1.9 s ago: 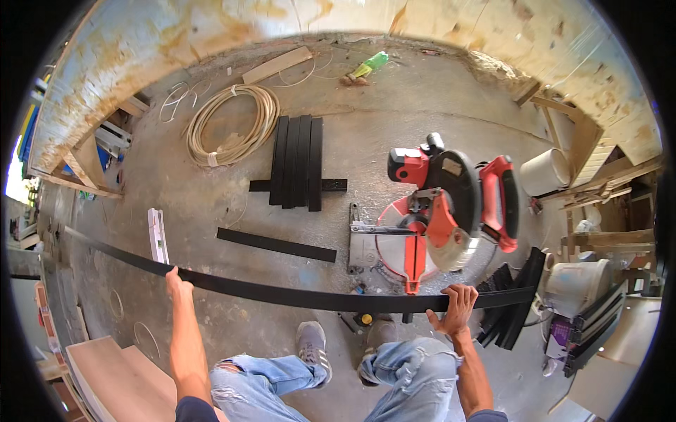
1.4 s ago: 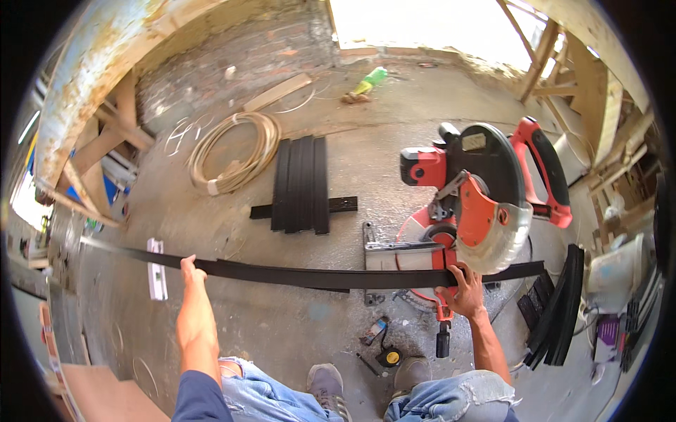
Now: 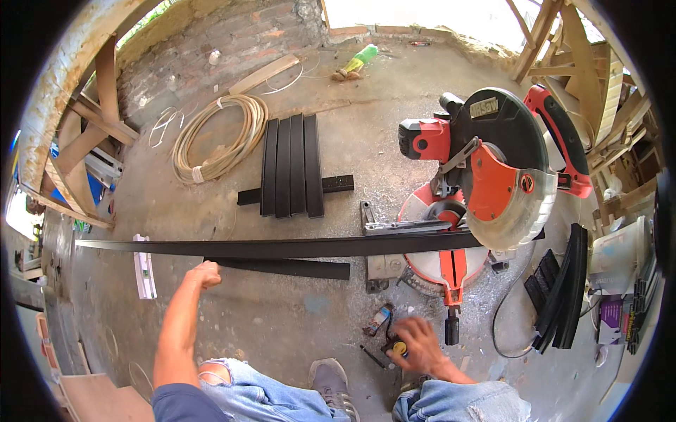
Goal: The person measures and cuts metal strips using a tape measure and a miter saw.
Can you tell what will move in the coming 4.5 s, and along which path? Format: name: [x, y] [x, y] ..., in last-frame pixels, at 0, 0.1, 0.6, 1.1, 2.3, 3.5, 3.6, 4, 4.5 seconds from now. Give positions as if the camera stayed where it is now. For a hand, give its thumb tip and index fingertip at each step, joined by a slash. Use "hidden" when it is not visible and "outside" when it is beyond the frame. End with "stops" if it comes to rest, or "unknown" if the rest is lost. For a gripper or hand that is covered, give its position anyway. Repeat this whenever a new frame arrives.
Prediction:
medium black metal strip: [278, 267] [280, 266] [284, 270] [303, 315] [304, 313] [302, 314] [302, 314] [301, 312] [291, 296]
black and yellow tape measure: [398, 347] [395, 348] [401, 352] [398, 341] [417, 332] [413, 334] [414, 333] [422, 333] [449, 310]
left hand: [216, 278]/[215, 278] [235, 282]/[236, 270] [280, 280]/[296, 262] [315, 328]/[329, 309] [215, 290]/[217, 290] [286, 326]/[293, 304] [285, 324]/[294, 304] [288, 324]/[294, 303] [279, 316]/[281, 285]
right hand: [394, 350]/[399, 326] [388, 366]/[390, 340] [391, 364]/[399, 339] [389, 346]/[392, 333] [409, 342]/[409, 326] [406, 343]/[409, 329] [407, 343]/[409, 328] [416, 341]/[417, 326] [441, 320]/[440, 300]

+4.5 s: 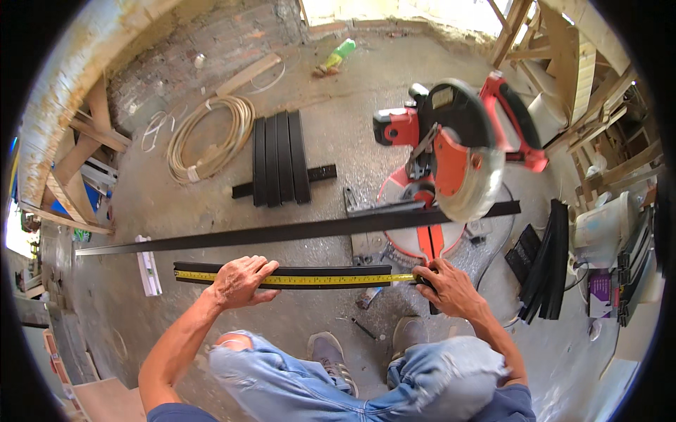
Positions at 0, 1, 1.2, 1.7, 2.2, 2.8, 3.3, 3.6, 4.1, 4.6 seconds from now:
medium black metal strip: [283, 274] hidden hidden [30, 291] hidden [25, 255] [28, 259] [27, 253] [25, 238] hidden
black and yellow tape measure: [425, 279] outside [78, 314] [67, 303] [49, 262] [64, 262] [66, 266] [70, 264] [67, 256] [30, 215]

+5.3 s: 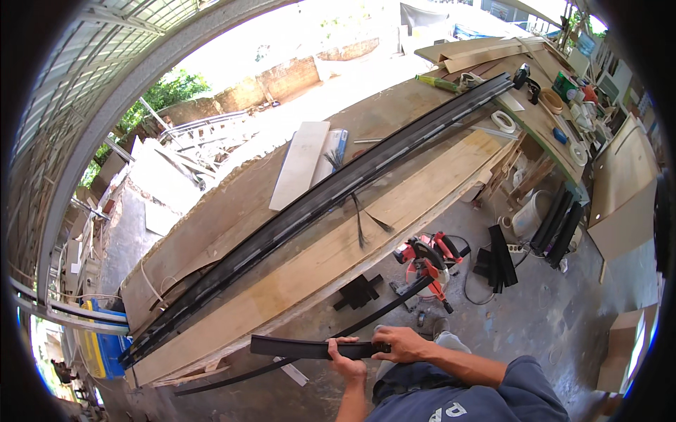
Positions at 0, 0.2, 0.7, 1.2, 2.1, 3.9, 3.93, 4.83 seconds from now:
medium black metal strip: [343, 350] [357, 353] [444, 368] [528, 356] [557, 347] [402, 359] [401, 358] [397, 338]
black and yellow tape measure: [381, 342] [385, 342] [469, 317] [542, 305] [515, 320] [446, 325] [441, 327] [422, 305]
left hand: [328, 343]/[335, 340] [367, 335]/[357, 337] [416, 341]/[401, 346] [414, 374]/[442, 343] [439, 370]/[467, 338] [365, 379]/[371, 371] [367, 376]/[372, 369] [381, 346]/[378, 349]
right hand: [377, 359]/[375, 343] [380, 350]/[376, 325] [465, 330]/[462, 309] [536, 310]/[533, 303] [514, 323]/[508, 318] [446, 332]/[441, 326] [441, 333]/[436, 328] [419, 306]/[417, 303]

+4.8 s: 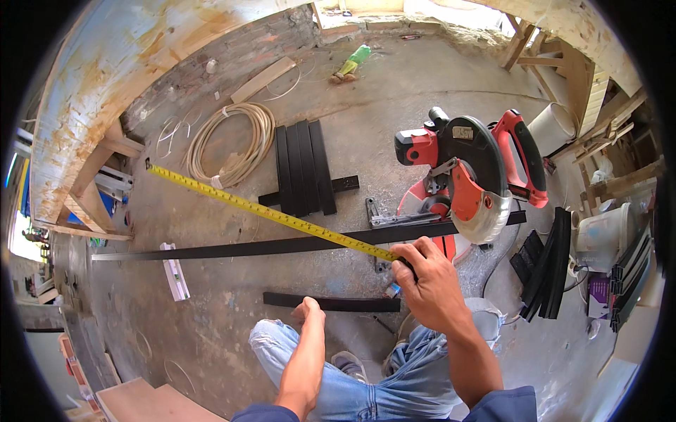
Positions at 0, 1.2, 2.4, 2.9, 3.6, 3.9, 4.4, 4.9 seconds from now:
short black metal strip: [308, 191] [308, 222] [45, 313] [71, 365] [226, 313] [233, 306] [236, 317] [220, 247]
black and yellow tape measure: [406, 265] [457, 290] [351, 290] [359, 285] [365, 283] [366, 289] [379, 280] [443, 254]
left hand: [309, 302]/[305, 304] [257, 233]/[267, 219] [81, 237]/[92, 189] [86, 238]/[94, 182] [84, 254]/[85, 216] [86, 255]/[89, 232] [93, 271]/[96, 234] [142, 274]/[151, 254]
right hand: [396, 265]/[396, 253] [454, 285]/[452, 271] [340, 288]/[332, 278] [351, 286]/[346, 278] [353, 294]/[353, 272] [355, 301]/[360, 279] [361, 291]/[364, 270] [436, 259]/[435, 239]

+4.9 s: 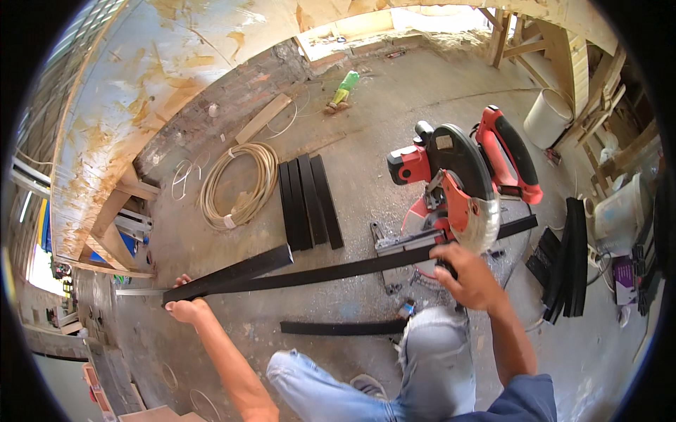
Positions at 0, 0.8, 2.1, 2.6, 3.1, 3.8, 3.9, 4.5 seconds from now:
short black metal strip: [230, 276] [246, 226] [226, 201] [236, 196] [185, 250] [541, 254] [537, 246] [541, 231]
black and yellow tape measure: [446, 268] [418, 332] [458, 344] [480, 360] [477, 359] stops
left hand: [165, 303]/[173, 286] [230, 263]/[228, 270] [219, 233]/[202, 224] [223, 223]/[218, 231] [210, 299]/[193, 288] [394, 338]/[404, 319] [372, 334]/[378, 316] [316, 321]/[314, 307]
right hand: [438, 273]/[437, 253] [416, 334]/[411, 326] [453, 345]/[458, 332] [476, 357]/[484, 351] [457, 331]/[468, 305] [542, 245]/[540, 255] [539, 238]/[538, 248] [495, 308]/[501, 295]

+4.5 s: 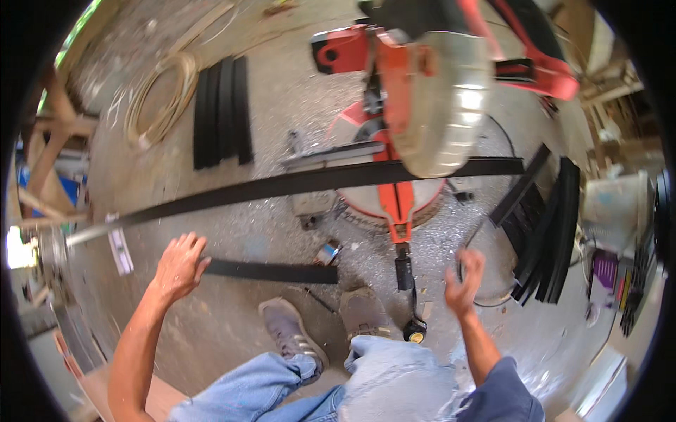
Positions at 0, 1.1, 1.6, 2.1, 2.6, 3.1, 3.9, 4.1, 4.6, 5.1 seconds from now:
long black metal strip: [254, 190] [271, 180] [243, 185] [262, 183] [266, 183] [262, 182] [268, 177] [278, 180] stops
black and yellow tape measure: [415, 332] [415, 332] [415, 332] [415, 332] [415, 332] [415, 332] [410, 331] [418, 328] [307, 240] [280, 195]
left hand: [207, 263]/[204, 244] [248, 201]/[251, 170] [251, 201]/[256, 165] [246, 203]/[254, 165] [252, 205]/[260, 166] [250, 207]/[253, 164] [237, 197]/[230, 168] [267, 236]/[272, 200] [313, 257]/[315, 219] [293, 201]/[281, 190]
right hand: [448, 271]/[459, 255] [467, 171]/[465, 129] [464, 172]/[493, 124] [461, 167]/[478, 128] [465, 169]/[477, 131] [464, 167]/[492, 130] [394, 337]/[418, 324] [399, 339]/[422, 320] [321, 271]/[341, 224] [437, 197]/[435, 196]

